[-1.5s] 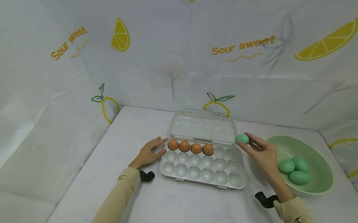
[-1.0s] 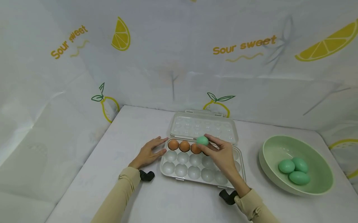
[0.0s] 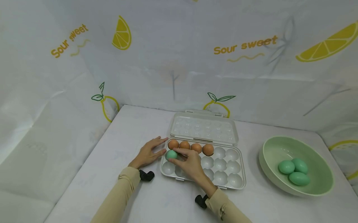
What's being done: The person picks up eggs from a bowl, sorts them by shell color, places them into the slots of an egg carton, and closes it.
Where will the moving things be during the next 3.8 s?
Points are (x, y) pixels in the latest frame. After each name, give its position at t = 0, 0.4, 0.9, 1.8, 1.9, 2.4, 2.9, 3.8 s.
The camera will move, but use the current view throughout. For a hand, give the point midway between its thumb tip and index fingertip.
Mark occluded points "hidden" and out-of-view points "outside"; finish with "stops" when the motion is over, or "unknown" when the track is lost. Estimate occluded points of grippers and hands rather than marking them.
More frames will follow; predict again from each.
right hand: (174, 156) (173, 156) (175, 154) (233, 144) (240, 144) (277, 151) (288, 159) (291, 165)

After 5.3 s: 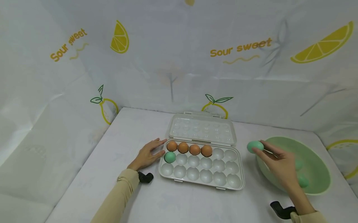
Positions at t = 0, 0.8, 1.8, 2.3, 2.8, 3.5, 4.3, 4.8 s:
green egg: (255, 147) (190, 152) (181, 159) stops
right hand: (264, 147) (194, 152) (183, 159) (183, 160) (188, 156) (246, 150) (295, 166) (297, 172)

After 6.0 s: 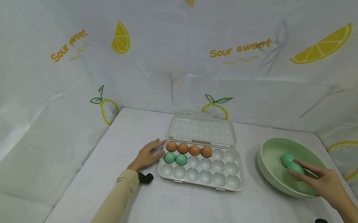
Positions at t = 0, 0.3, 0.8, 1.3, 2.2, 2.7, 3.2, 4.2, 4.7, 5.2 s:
green egg: (295, 170) (291, 166) (277, 157) (255, 152) (197, 157) (193, 161) stops
right hand: (297, 168) (294, 162) (283, 155) (259, 151) (201, 158) (197, 162) (196, 163) (208, 153) (247, 147) (289, 153)

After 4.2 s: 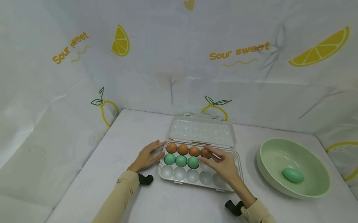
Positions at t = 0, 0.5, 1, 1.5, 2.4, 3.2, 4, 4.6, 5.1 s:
green egg: (293, 175) (293, 175) (293, 175) (293, 175) (286, 176) (274, 154) (216, 160) (205, 164) (205, 165)
right hand: (208, 154) (246, 148) (287, 153) (295, 167) (287, 176) (278, 152) (219, 160) (207, 165) (219, 156)

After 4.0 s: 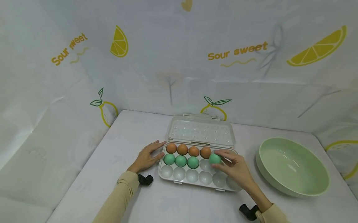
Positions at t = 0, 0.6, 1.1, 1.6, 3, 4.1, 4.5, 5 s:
green egg: (215, 160) (204, 164) (204, 165) (204, 165) (204, 165) (204, 165) hidden hidden
white plastic egg carton lid: (201, 131) (201, 131) (201, 131) (201, 131) (202, 124) (203, 151) (202, 160) (201, 163)
right hand: (218, 160) (207, 165) (219, 155) (241, 149) (242, 147) (245, 149) (250, 165) (239, 183)

